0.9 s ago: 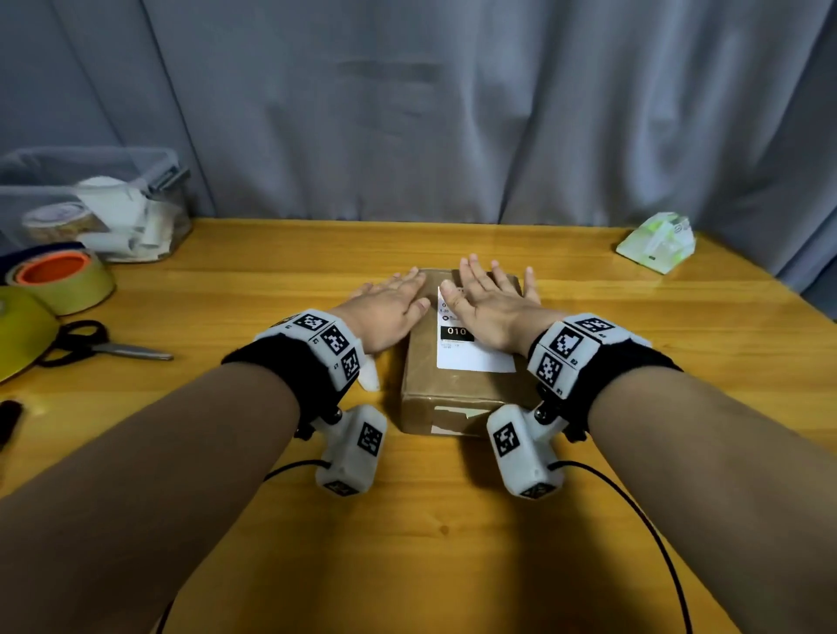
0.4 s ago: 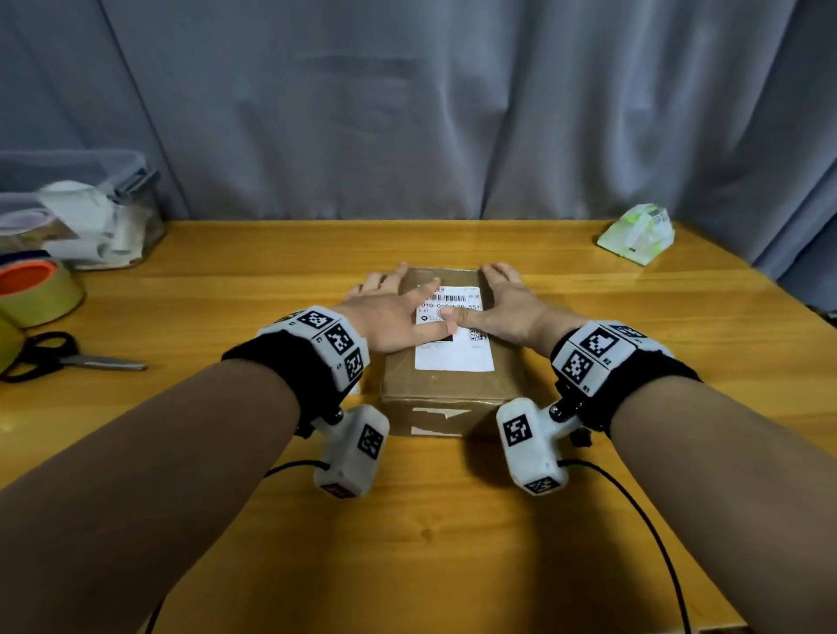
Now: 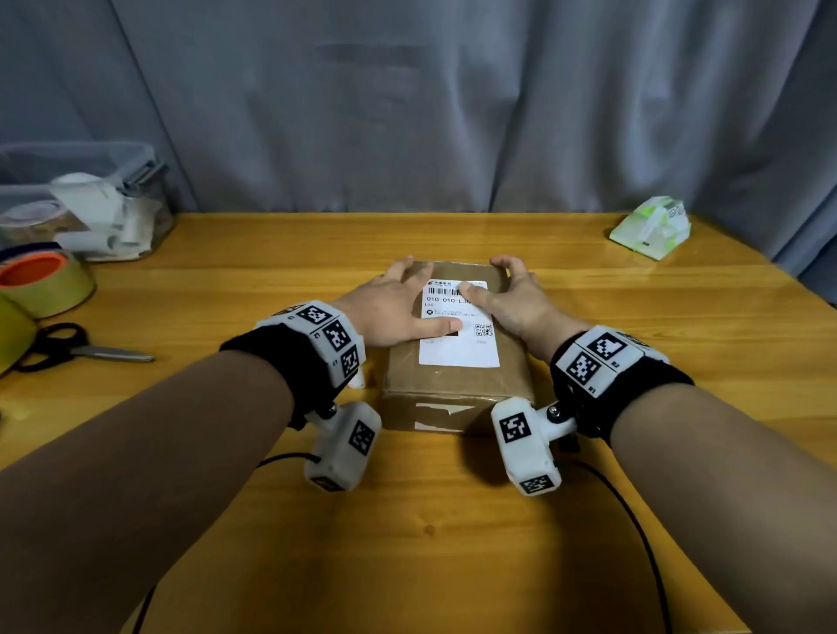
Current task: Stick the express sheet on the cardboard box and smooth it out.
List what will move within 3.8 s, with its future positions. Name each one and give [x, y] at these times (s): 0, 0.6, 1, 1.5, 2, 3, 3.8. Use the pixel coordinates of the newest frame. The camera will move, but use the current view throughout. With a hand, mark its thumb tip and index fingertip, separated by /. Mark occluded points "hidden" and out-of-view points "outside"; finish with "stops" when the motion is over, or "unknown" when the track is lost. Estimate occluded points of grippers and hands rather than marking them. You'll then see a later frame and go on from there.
brown cardboard box with white shipping label: [456, 344] [446, 343] [444, 344] [441, 346] [443, 343] [446, 346] [445, 316]
left hand: [461, 325]/[436, 264] [459, 290]/[405, 240] [455, 323]/[430, 264] [443, 265]/[423, 263] [440, 293]/[444, 271] [439, 315]/[437, 284] [437, 368]/[441, 317]
right hand: [454, 285]/[485, 260] [464, 285]/[501, 263] [442, 310]/[485, 274] [467, 263]/[488, 271] [440, 303]/[459, 249] [429, 351]/[456, 292] [452, 380]/[445, 306]

